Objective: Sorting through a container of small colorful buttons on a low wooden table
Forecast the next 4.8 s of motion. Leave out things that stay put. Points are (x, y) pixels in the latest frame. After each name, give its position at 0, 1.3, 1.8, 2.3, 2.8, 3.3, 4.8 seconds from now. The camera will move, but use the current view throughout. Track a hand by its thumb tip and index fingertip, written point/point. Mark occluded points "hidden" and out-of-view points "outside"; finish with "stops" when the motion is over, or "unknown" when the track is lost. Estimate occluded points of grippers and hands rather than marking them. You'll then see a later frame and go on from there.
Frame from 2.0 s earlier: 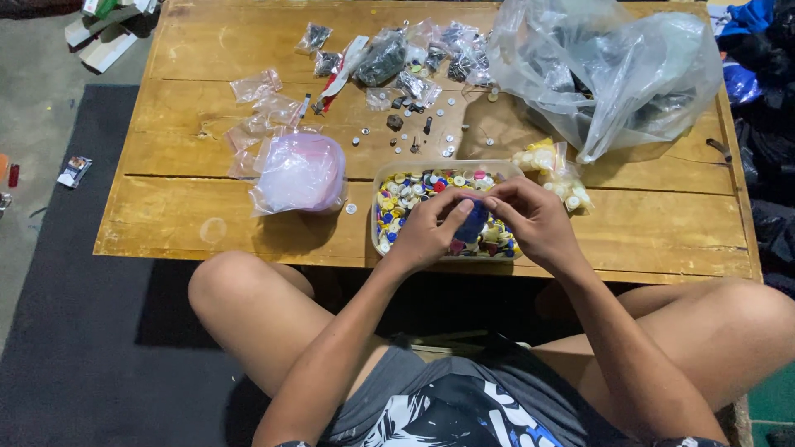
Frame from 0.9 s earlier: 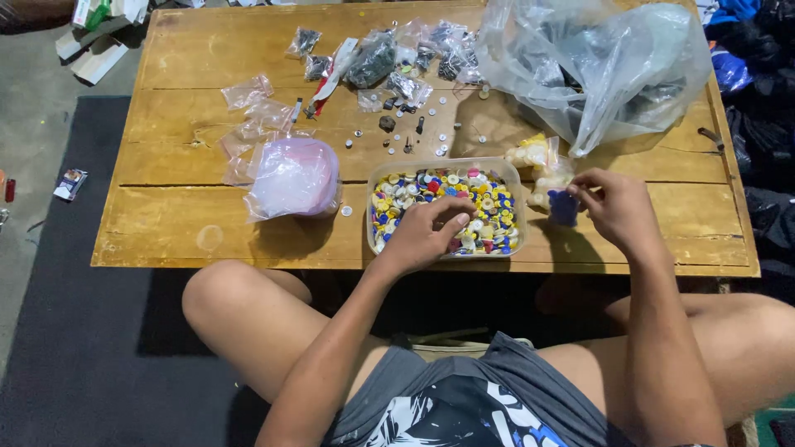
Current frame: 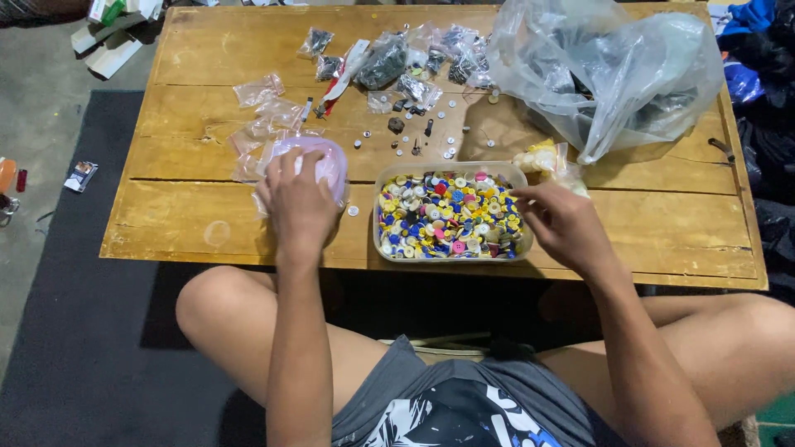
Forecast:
small clear zip bag: (298, 168) (466, 194) (472, 193) (470, 198) (477, 221) (470, 224) (465, 224)
left hand: (322, 180)/(324, 155) (440, 178)/(444, 181) (451, 204)/(442, 178) (443, 195)/(435, 173) (477, 215)/(478, 205) (461, 216)/(466, 210) (468, 228)/(478, 189)
right hand: (524, 207)/(514, 191) (498, 195)/(494, 193) (510, 192)/(507, 191) (510, 197)/(506, 195) (476, 230)/(476, 223) (477, 217)/(484, 214) (485, 240)/(466, 214)

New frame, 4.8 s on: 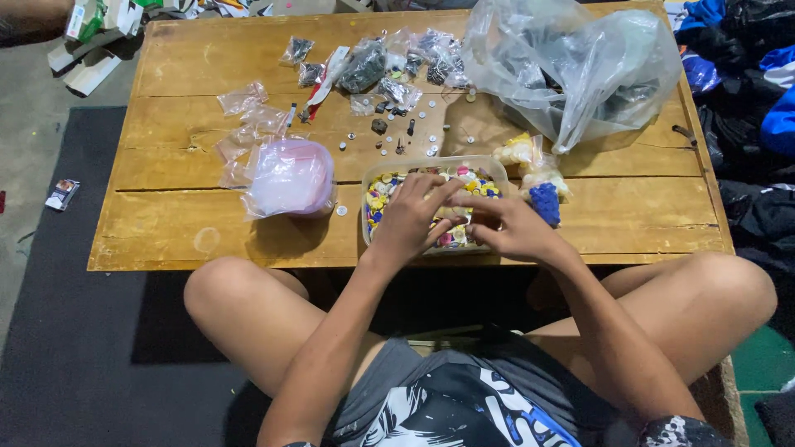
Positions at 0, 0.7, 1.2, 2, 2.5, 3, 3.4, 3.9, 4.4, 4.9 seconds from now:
small clear zip bag: (451, 214) (448, 203) (444, 203) (446, 204) (439, 196) (447, 201) (449, 209) (447, 203) (434, 191) (442, 200)
left hand: (454, 219)/(462, 180) (454, 216)/(458, 182) (446, 223)/(453, 181) (463, 216)/(456, 188) (461, 205)/(449, 177) (454, 218)/(452, 182) (452, 225)/(455, 190) (460, 215)/(453, 185) (455, 191)/(447, 180) (458, 205)/(449, 179)
right hand: (470, 227)/(451, 204) (494, 210)/(475, 190) (484, 221)/(480, 214) (484, 210)/(478, 204) (484, 231)/(478, 223) (480, 222)/(473, 217) (483, 211)/(475, 199) (481, 201)/(477, 186) (473, 237)/(464, 226) (484, 198)/(478, 190)

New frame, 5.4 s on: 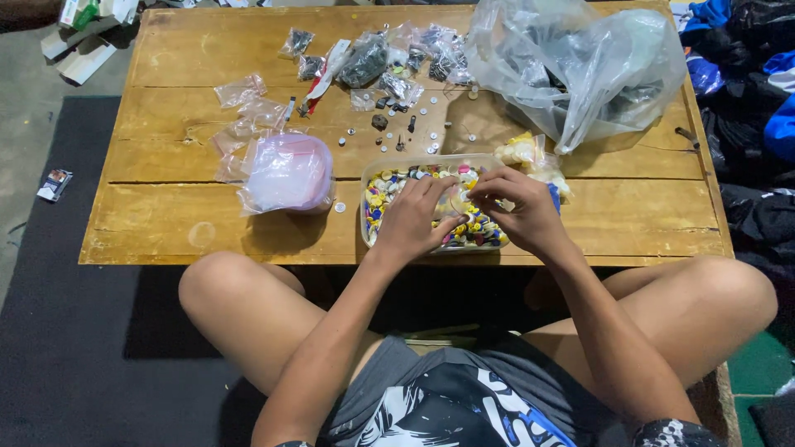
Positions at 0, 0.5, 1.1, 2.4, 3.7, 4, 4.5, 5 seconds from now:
small clear zip bag: (450, 205) (444, 197) (449, 202) (442, 196) (438, 189) (438, 190) (441, 197) (446, 204)
left hand: (456, 221)/(457, 180) (451, 211)/(448, 175) (448, 218)/(449, 186) (460, 207)/(451, 179) (454, 198)/(444, 173) (453, 199)/(443, 174) (452, 205)/(447, 176) (453, 220)/(450, 183)

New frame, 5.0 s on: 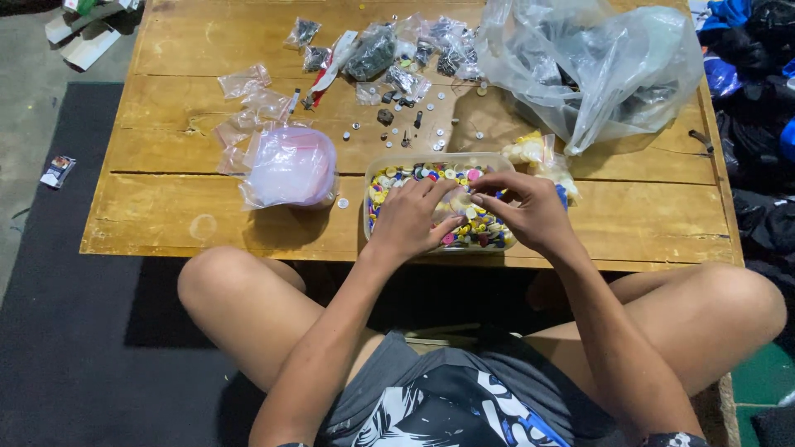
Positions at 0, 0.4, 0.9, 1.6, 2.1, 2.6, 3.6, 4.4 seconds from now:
small clear zip bag: (451, 205) (443, 189) (437, 183) (439, 191) (442, 192) (431, 184) (445, 191) (442, 194)
left hand: (458, 221)/(456, 183) (461, 194)/(458, 174) (458, 188)/(449, 168) (459, 198)/(451, 171) (457, 200)/(454, 179) (455, 185)/(447, 169) (449, 207)/(445, 173) (451, 207)/(446, 178)
right hand: (477, 199)/(472, 184) (488, 187)/(481, 179) (478, 208)/(480, 194) (481, 201)/(475, 190) (482, 186)/(466, 177) (471, 195)/(460, 185) (469, 191)/(465, 175) (475, 176)/(470, 167)

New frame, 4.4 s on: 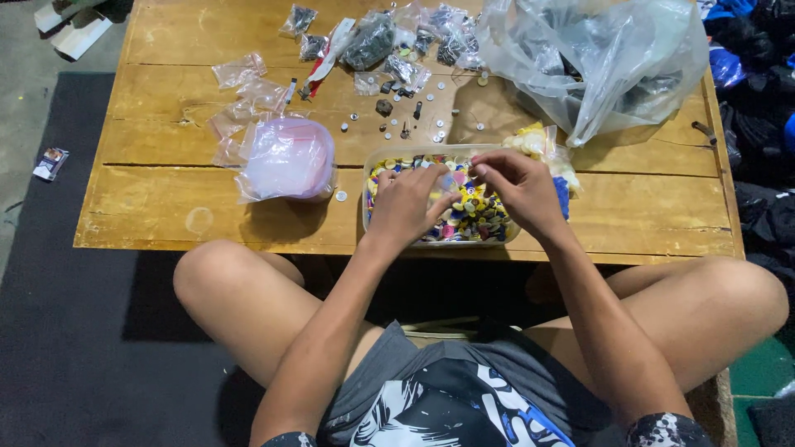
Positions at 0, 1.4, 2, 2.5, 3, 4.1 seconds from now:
small clear zip bag: (443, 187) (429, 173) (436, 182) (445, 192) (423, 165) (420, 159)
left hand: (453, 200)/(448, 170) (449, 179)/(438, 156) (453, 187)/(440, 166) (453, 205)/(447, 175) (445, 170)/(433, 154) (438, 162)/(427, 146)
right hand: (477, 168)/(473, 160) (463, 186)/(453, 172) (469, 184)/(464, 175) (467, 187)/(460, 168) (461, 190)/(450, 169) (469, 213)/(462, 202)

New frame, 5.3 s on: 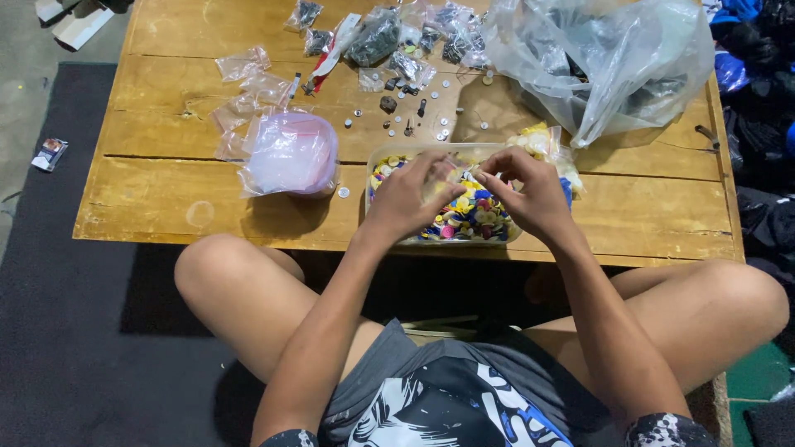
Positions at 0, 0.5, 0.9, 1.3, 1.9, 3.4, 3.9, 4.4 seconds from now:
small clear zip bag: (442, 178) (446, 183) (412, 151) (421, 154) (429, 157) (431, 167) (429, 164) (446, 184)
left hand: (459, 189)/(449, 159) (462, 196)/(450, 168) (431, 152)/(418, 136) (438, 153)/(424, 136) (448, 163)/(434, 144) (451, 168)/(442, 158) (451, 164)/(440, 155) (455, 199)/(448, 168)
right hand: (480, 176)/(485, 169) (483, 166)/(474, 162) (440, 212)/(424, 195) (457, 204)/(453, 192) (462, 196)/(458, 182) (442, 217)/(431, 206) (454, 203)/(447, 198) (471, 176)/(470, 167)

